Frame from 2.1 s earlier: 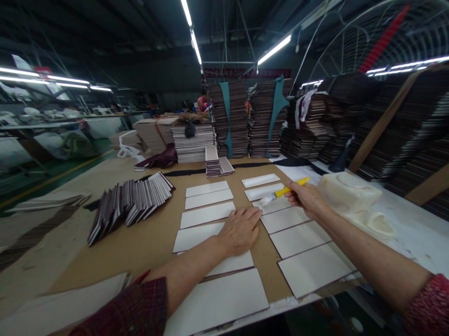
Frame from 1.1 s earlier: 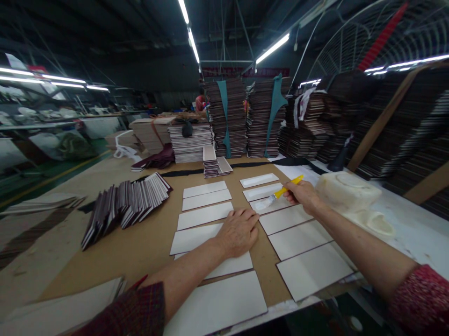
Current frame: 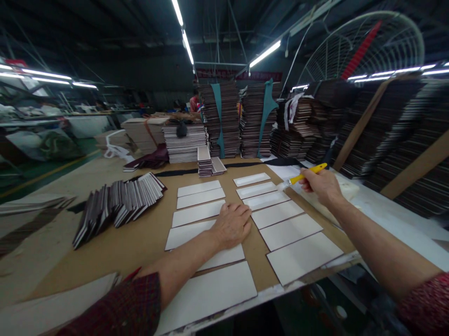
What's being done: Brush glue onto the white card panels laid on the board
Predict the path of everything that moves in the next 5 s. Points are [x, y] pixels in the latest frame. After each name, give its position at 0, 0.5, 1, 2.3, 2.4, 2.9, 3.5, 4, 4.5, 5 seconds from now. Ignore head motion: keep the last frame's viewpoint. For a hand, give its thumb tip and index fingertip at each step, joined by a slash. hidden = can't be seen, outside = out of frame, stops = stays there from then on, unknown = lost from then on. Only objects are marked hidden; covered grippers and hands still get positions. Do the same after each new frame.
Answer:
yellow-handled glue brush: [300, 177] [286, 202] [282, 202] [317, 189] [319, 192] [304, 218] [299, 218] [330, 210] [346, 206] [327, 244]
left hand: [251, 222]/[254, 215] [257, 243]/[261, 232] [258, 243]/[262, 230] [257, 241]/[262, 229] [259, 243]/[263, 231] [270, 263]/[273, 250] [269, 264]/[274, 251] [268, 263]/[274, 250] [268, 262]/[274, 249] [275, 300]/[283, 285]
right hand: [301, 171]/[301, 179] [288, 193]/[289, 200] [283, 194]/[283, 201] [318, 182]/[320, 195] [321, 186]/[319, 195] [303, 210]/[305, 217] [298, 209]/[300, 217] [329, 202]/[333, 217] [346, 199]/[348, 210] [329, 233]/[330, 237]

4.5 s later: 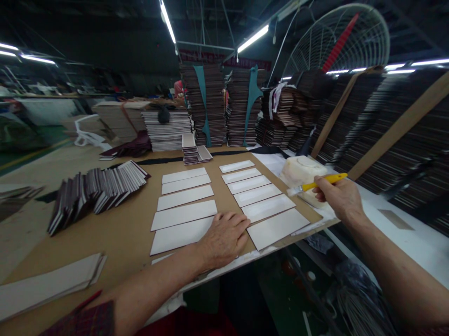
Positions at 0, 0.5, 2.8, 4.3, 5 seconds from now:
yellow-handled glue brush: [314, 185] [295, 214] [261, 168] [193, 166] [215, 161]
left hand: [247, 234]/[253, 224] [251, 262]/[258, 251] [176, 198]/[185, 195] [172, 192]/[171, 192] [170, 191]/[171, 192]
right hand: [314, 179]/[315, 188] [296, 205]/[298, 209] [257, 163]/[255, 163] [190, 160]/[193, 164] [212, 155]/[213, 159]

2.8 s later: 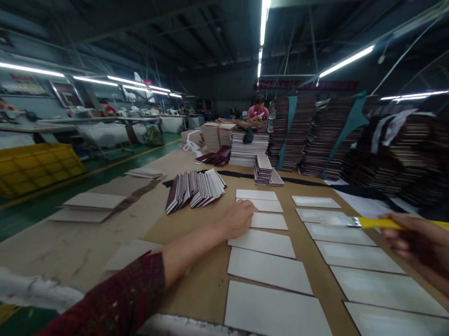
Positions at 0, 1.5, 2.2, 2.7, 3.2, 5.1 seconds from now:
yellow-handled glue brush: [382, 223] [266, 186] [292, 187] [271, 191] [259, 197] [292, 198]
left hand: [253, 217]/[260, 215] [245, 206]/[243, 205] [244, 205]/[243, 206] [231, 206]/[240, 210] stops
right hand: [373, 213]/[371, 212] [265, 180]/[266, 184] [291, 180]/[290, 185] [272, 185]/[271, 189] [259, 189]/[259, 194] [290, 191]/[290, 196]

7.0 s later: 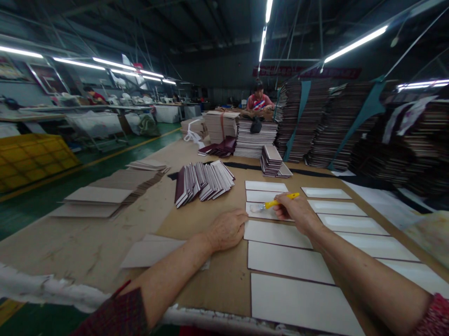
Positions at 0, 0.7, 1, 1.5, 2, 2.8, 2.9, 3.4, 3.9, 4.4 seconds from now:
yellow-handled glue brush: [275, 203] [318, 207] [328, 204] [295, 217] [284, 221] [305, 224] [313, 225] [338, 227] [316, 224] [338, 229]
left hand: [244, 226]/[251, 225] [244, 223]/[251, 226] [244, 223]/[251, 226] [236, 242]/[249, 243] [241, 250]/[249, 246] [240, 249]/[249, 245] [241, 250]/[249, 245] [240, 250]/[249, 244] stops
right hand: [274, 195]/[274, 199] [318, 201]/[317, 203] [330, 199]/[330, 200] [299, 212]/[296, 211] [282, 216]/[283, 215] [304, 218]/[304, 219] [312, 219]/[311, 220] [335, 220]/[334, 220] [318, 220]/[316, 219] [339, 224]/[336, 223]

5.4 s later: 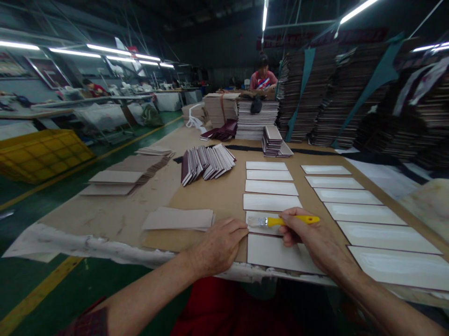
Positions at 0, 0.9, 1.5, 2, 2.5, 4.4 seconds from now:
yellow-handled glue brush: [283, 220] [346, 225] [289, 217] [339, 223] [363, 223] [355, 260]
left hand: [237, 241]/[250, 233] [237, 241]/[251, 234] [238, 241]/[251, 236] [237, 241]/[252, 235] [238, 244]/[252, 237] [250, 262]/[251, 269]
right hand: [280, 213]/[280, 219] [341, 217]/[343, 221] [285, 211]/[287, 216] [333, 215]/[335, 220] [362, 215]/[360, 219] [355, 253]/[347, 253]

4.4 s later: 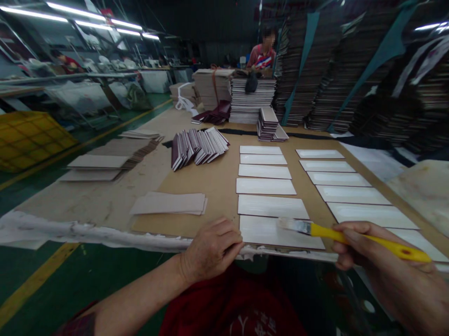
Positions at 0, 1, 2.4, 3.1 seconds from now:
yellow-handled glue brush: [340, 236] [311, 231] [367, 252] [339, 260]
right hand: [342, 230]/[334, 230] [309, 222]/[305, 229] [366, 250]/[359, 246] [334, 267]/[326, 256]

